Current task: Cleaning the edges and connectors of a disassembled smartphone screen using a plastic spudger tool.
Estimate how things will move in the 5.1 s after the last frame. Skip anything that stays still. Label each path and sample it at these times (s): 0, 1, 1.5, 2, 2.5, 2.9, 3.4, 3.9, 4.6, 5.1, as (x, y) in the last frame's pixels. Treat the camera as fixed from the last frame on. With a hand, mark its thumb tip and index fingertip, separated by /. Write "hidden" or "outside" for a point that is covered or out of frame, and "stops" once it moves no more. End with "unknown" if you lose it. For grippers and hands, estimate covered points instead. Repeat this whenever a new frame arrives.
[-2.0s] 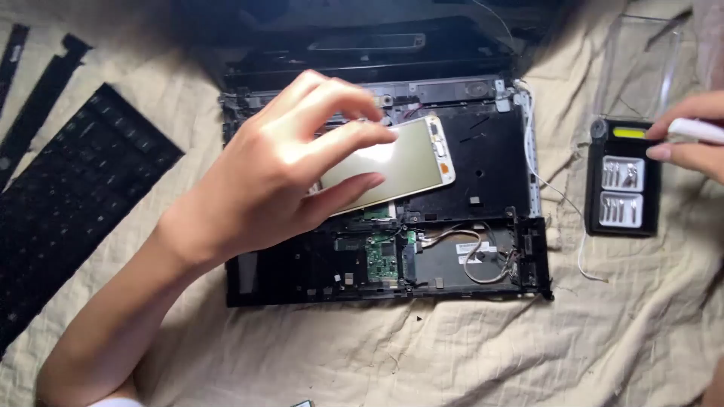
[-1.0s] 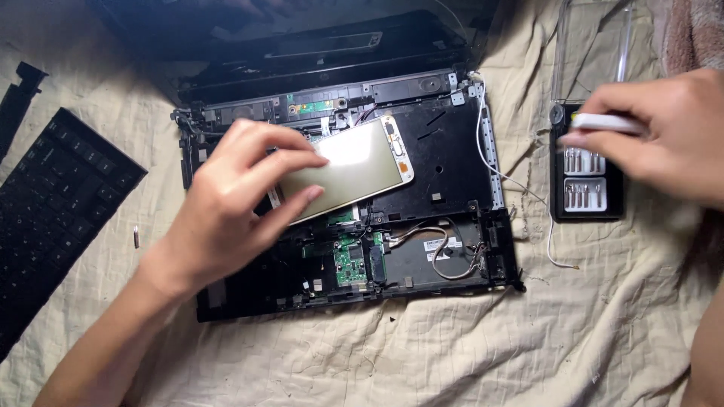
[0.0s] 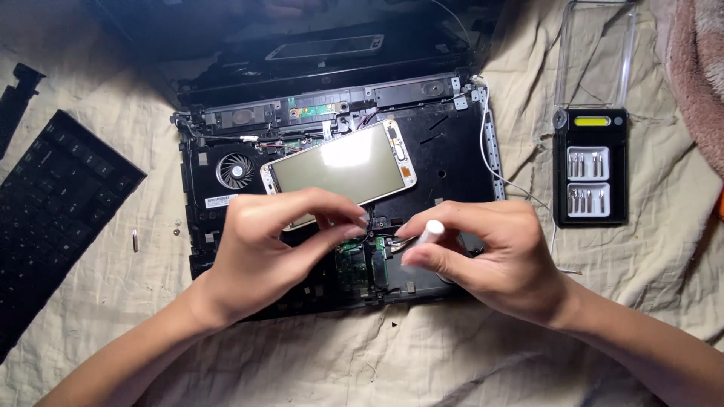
white screwdriver handle: (428, 236) (400, 230) (405, 241) (469, 143) (459, 116) (448, 140) (435, 153) (436, 157) (426, 162) (405, 173)
pointed metal screwdriver bit: hidden (358, 224) (346, 238) (417, 142) (402, 124) (400, 155) (392, 152) (398, 155) (399, 163) (393, 165)
left hand: (361, 233)/(359, 222) (358, 231)/(349, 227) (363, 256)/(357, 218) (368, 220)/(370, 169) (358, 209)/(362, 177) (356, 211)/(361, 180) (352, 202)/(358, 181) (359, 213)/(360, 183) (354, 199)/(361, 182) (351, 204)/(355, 183)
right hand: (406, 259)/(408, 240) (404, 244)/(416, 233) (396, 253)/(399, 235) (449, 141)/(459, 137) (422, 125)/(444, 106) (429, 134)/(436, 136) (408, 157)/(418, 151) (422, 157)/(428, 149) (417, 153)/(425, 158) (404, 180)/(418, 173)

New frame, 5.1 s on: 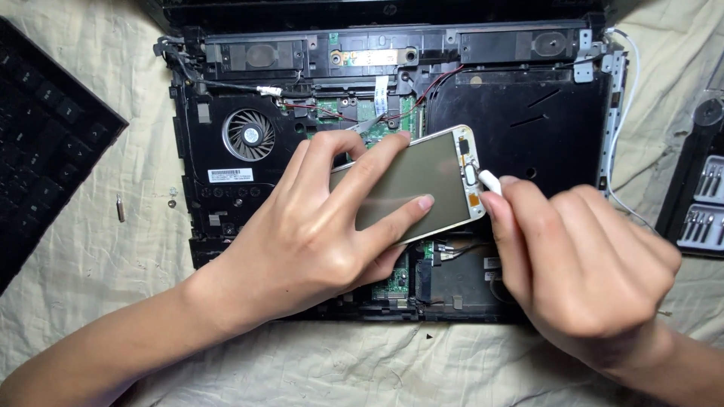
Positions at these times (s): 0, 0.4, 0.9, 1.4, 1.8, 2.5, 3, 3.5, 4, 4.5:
white screwdriver handle: (493, 184) (483, 190) (479, 185) (477, 186) (484, 179) (469, 180) (480, 178) (485, 176) (479, 181) (536, 159)
pointed metal screwdriver bit: (476, 168) (473, 172) (470, 165) (468, 164) (470, 165) (467, 162) (474, 163) (476, 163) (475, 163) (515, 128)
left hand: (408, 216)/(421, 191) (409, 220)/(419, 187) (407, 223)/(420, 187) (404, 223)/(422, 185) (404, 226)/(421, 190) (408, 226)/(420, 190) (409, 227)/(423, 186) (410, 228)/(424, 188) (407, 231)/(424, 191) (406, 235)/(424, 191)
right hand: (493, 197)/(509, 184) (468, 207)/(498, 188) (464, 195)/(496, 193) (462, 196)/(488, 194) (485, 194)/(496, 187) (457, 196)/(477, 194) (478, 195)/(493, 187) (486, 179)/(501, 186) (461, 199)/(484, 193) (530, 179)/(562, 162)

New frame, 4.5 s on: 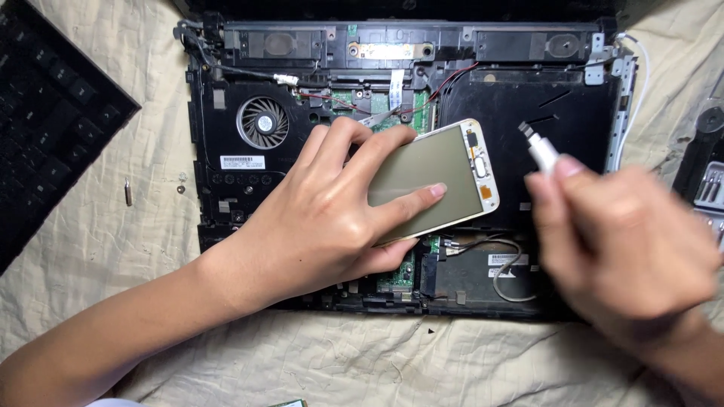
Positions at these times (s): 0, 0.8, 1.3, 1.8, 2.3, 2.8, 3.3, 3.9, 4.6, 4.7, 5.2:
white screwdriver handle: (546, 158) (687, 84) (594, 190) (515, 301) (571, 235) (644, 207) (707, 266) outside (622, 252) (585, 262) (609, 270)
white smartphone screen assembly: (419, 184) (424, 182) (409, 170) (414, 165) stops
pointed metal screwdriver bit: (525, 129) (594, 54) (510, 171) (330, 146) (179, 125) (151, 123) stops
metal screwdriver bit: (128, 193) (128, 193) (128, 193) (128, 193) hidden hidden hidden (526, 193) (551, 232) (535, 241) (547, 256)
left hand: (415, 229)/(436, 185) (422, 232)/(446, 187) (415, 214)/(444, 182) (459, 329)/(404, 302) (158, 146)/(143, 120) (115, 179)/(128, 173) (71, 212)/(109, 200) (517, 176)/(509, 190) (535, 241)/(514, 233) (550, 251)/(530, 251) (570, 282)/(535, 261)
right hand: (540, 178)/(572, 162) (644, 66)/(664, 58) (550, 177)/(564, 181) (508, 306)/(493, 283) (564, 229)/(550, 221) (678, 210)/(652, 196) (669, 258)/(657, 244) (684, 215)/(675, 188) (619, 286)/(638, 242) (600, 294)/(616, 253) (621, 303)/(640, 259)

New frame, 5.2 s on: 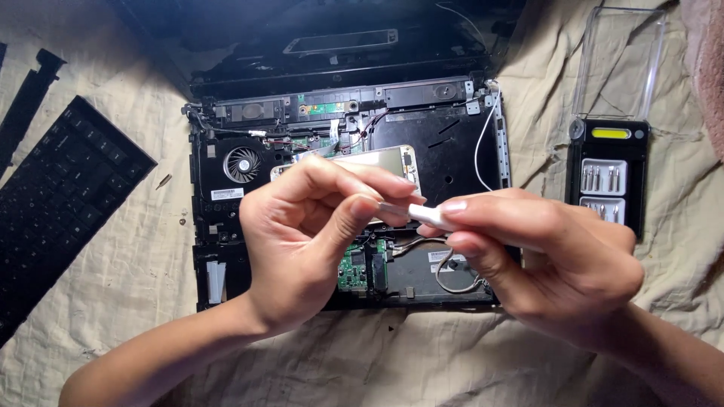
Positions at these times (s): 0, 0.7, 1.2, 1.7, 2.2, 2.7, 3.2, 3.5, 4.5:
white screwdriver handle: (441, 219) (455, 218) (510, 196) (450, 174) (438, 176) (432, 176) (426, 176) (423, 176) (413, 183)
metal screwdriver bit: (393, 210) (395, 207) (405, 188) (412, 175) hidden hidden hidden hidden hidden
left hand: (368, 204)/(376, 209) (371, 204)/(371, 204) (394, 191)/(398, 177) (397, 212)/(405, 168) (398, 207)/(399, 170) (394, 210)/(390, 181) (395, 208)/(393, 175) (396, 205)/(397, 169) (396, 205)/(399, 170)
right hand: (454, 241)/(456, 208) (457, 237)/(458, 204) (434, 199)/(462, 201) (431, 181)/(431, 165) (408, 174)/(429, 170) (406, 188)/(383, 151) (395, 184)/(429, 167) (422, 178)/(404, 152) (423, 179)/(408, 168)

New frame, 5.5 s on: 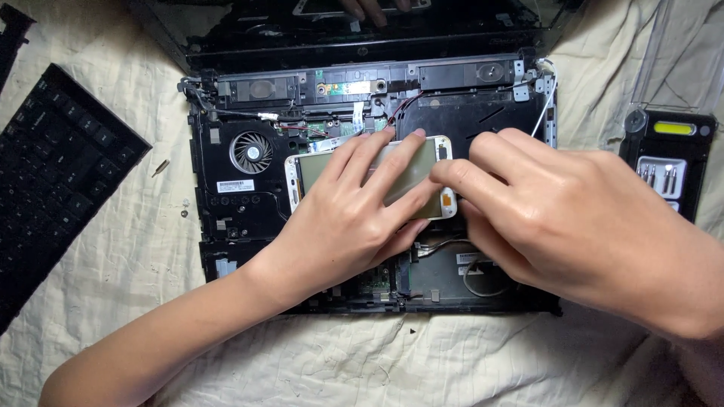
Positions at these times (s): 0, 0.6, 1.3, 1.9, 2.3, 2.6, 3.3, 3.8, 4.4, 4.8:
white screwdriver handle: hidden hidden hidden (480, 177) (580, 65) (575, 58) (466, 188) (457, 194) hidden hidden
metal screwdriver bit: hidden hidden hidden (459, 177) (519, 69) hidden hidden hidden hidden hidden
left hand: (433, 206)/(438, 172) (431, 208)/(438, 170) (430, 208)/(441, 168) (431, 204)/(442, 167) (432, 210)/(442, 171) (433, 209)/(443, 170) (436, 196)/(440, 158) stops
right hand: (475, 191)/(458, 176) (477, 189)/(459, 175) (457, 188)/(485, 181) (475, 175)/(463, 156) (552, 60)/(545, 43) (549, 55)/(540, 35) (472, 194)/(470, 186) (467, 198)/(487, 205) (461, 192)/(496, 204) (456, 195)/(480, 202)

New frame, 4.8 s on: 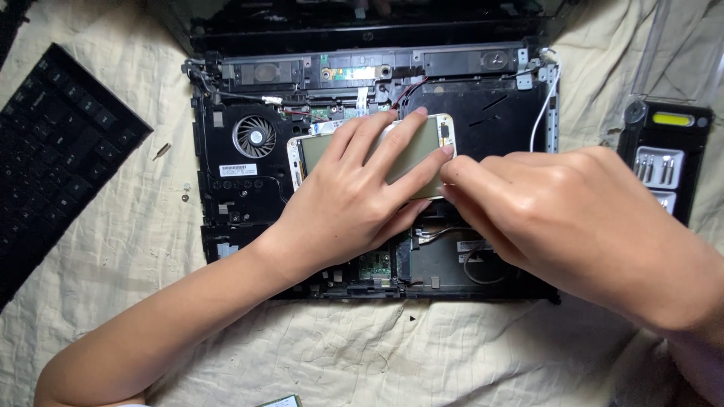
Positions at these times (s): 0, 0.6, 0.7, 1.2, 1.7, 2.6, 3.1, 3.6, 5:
left hand: (435, 190)/(442, 148) (436, 196)/(437, 150) (431, 199)/(435, 152) (431, 198)/(433, 158) (432, 194)/(434, 154) (430, 196)/(441, 150) (430, 195)/(433, 153) (431, 195)/(430, 157) (432, 200)/(442, 151)
right hand: (458, 183)/(482, 191) (441, 190)/(466, 182) (448, 188)/(463, 175) (458, 191)/(453, 179) (461, 189)/(455, 176) (464, 199)/(476, 191) (452, 186)/(461, 175) (464, 198)/(432, 174) (458, 202)/(449, 176)

